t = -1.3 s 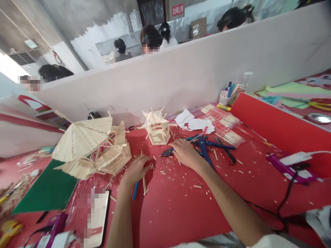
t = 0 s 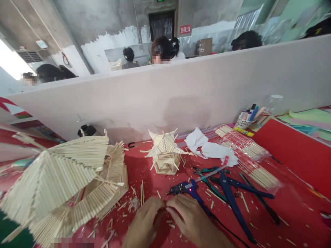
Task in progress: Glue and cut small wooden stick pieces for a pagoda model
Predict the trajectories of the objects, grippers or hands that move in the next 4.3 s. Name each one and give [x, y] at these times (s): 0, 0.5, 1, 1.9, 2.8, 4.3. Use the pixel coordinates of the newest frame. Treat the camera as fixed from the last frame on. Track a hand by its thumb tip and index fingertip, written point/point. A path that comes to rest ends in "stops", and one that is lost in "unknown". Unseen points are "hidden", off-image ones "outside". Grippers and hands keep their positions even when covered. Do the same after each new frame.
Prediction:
blue-handled cutting pliers: [229, 188] [229, 188] [229, 188] [233, 192] [177, 211] [168, 210]
left hand: [160, 209]/[165, 211] [157, 208]/[159, 210] [154, 202]/[153, 206] [154, 200]/[152, 208] [152, 199]/[152, 207] [154, 200]/[155, 211]
right hand: [169, 208]/[164, 210] [174, 200]/[173, 197] [187, 192]/[183, 175] [225, 190]/[223, 174] [169, 199]/[165, 203] [166, 212]/[158, 200]

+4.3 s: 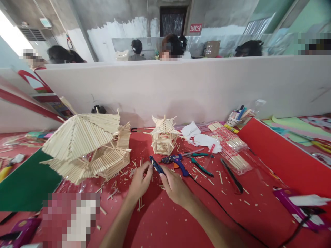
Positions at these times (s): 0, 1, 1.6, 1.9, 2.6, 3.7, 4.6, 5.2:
blue-handled cutting pliers: [162, 173] [162, 171] [173, 170] [172, 170] [170, 170] [165, 176] [164, 176] [174, 173]
short wooden stick piece: [152, 163] [155, 164] [162, 171] [162, 171] [156, 167] [153, 163] [152, 165] [151, 162]
left hand: [152, 165]/[152, 174] [155, 167]/[153, 176] [161, 174]/[160, 182] [161, 175]/[160, 178] [153, 166]/[153, 167] [148, 165]/[150, 165] [148, 166]/[149, 166] [147, 163]/[147, 163]
right hand: [160, 174]/[155, 168] [162, 171]/[157, 167] [163, 170]/[165, 160] [163, 171]/[163, 161] [165, 170]/[161, 165] [161, 173]/[158, 179] [160, 174]/[158, 180] [169, 167]/[165, 172]

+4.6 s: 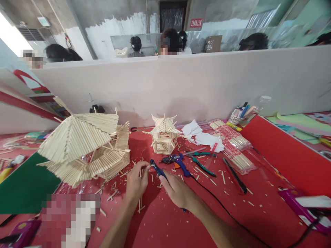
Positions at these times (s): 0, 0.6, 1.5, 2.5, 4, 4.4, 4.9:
blue-handled cutting pliers: [164, 177] [174, 175] [184, 189] [197, 167] stops
short wooden stick piece: [152, 165] [151, 162] [153, 164] [161, 172] hidden hidden hidden
left hand: [148, 167]/[149, 166] [147, 163]/[147, 164] [150, 164]/[152, 164] [161, 172]/[160, 174] [155, 171]/[157, 171] [162, 183]/[165, 183] [160, 180]/[163, 180]
right hand: [160, 175]/[158, 181] [170, 168]/[166, 173] [178, 181]/[173, 164] [163, 178]/[158, 168] [165, 172]/[161, 172] [170, 170]/[164, 168] [166, 171]/[166, 174]

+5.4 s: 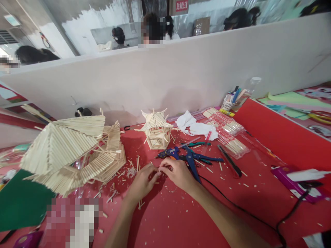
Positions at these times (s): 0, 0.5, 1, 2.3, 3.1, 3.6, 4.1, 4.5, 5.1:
left hand: [160, 173]/[160, 174] [158, 171]/[158, 175] [153, 170]/[154, 172] [151, 170]/[151, 172] [151, 169]/[151, 172] [151, 170]/[152, 173] [156, 172]/[157, 174] [155, 172]/[157, 172] [157, 171]/[159, 167]
right hand: [160, 167]/[160, 170] [163, 167]/[161, 169] [165, 165]/[164, 168] [170, 173]/[161, 165] [168, 173]/[162, 169] [165, 171]/[166, 171] [173, 159]/[173, 162] [167, 158]/[170, 159] [162, 163]/[160, 158]

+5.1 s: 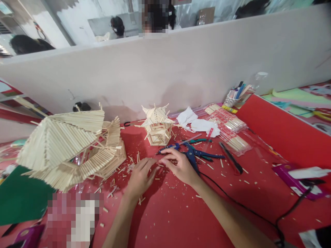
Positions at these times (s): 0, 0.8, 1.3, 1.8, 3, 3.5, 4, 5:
left hand: [157, 167]/[159, 163] [130, 161]/[133, 158] [140, 164]/[145, 161] [142, 164]/[147, 161] [145, 165]/[150, 164] [147, 166]/[153, 164] [158, 176]/[168, 172] [162, 179]/[170, 168]
right hand: [163, 160]/[160, 155] [172, 157]/[168, 157] [172, 164]/[170, 167] [172, 160]/[173, 161] [177, 164]/[173, 166] [175, 158]/[174, 161] [178, 163]/[173, 163] [177, 164]/[172, 164]

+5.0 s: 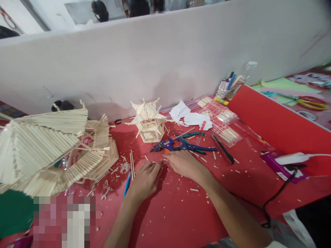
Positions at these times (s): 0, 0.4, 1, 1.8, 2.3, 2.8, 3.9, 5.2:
left hand: [156, 177]/[164, 165] [153, 176]/[161, 171] [153, 175]/[160, 170] [151, 173]/[158, 168] [152, 174]/[157, 171] [150, 174]/[157, 172] [150, 180]/[156, 170] [159, 176]/[162, 173]
right hand: [171, 161]/[166, 161] [171, 163]/[168, 165] [172, 164]/[167, 165] [170, 165]/[165, 165] [169, 164]/[164, 163] [166, 162]/[163, 163] [161, 165]/[158, 161] [166, 172]/[165, 176]

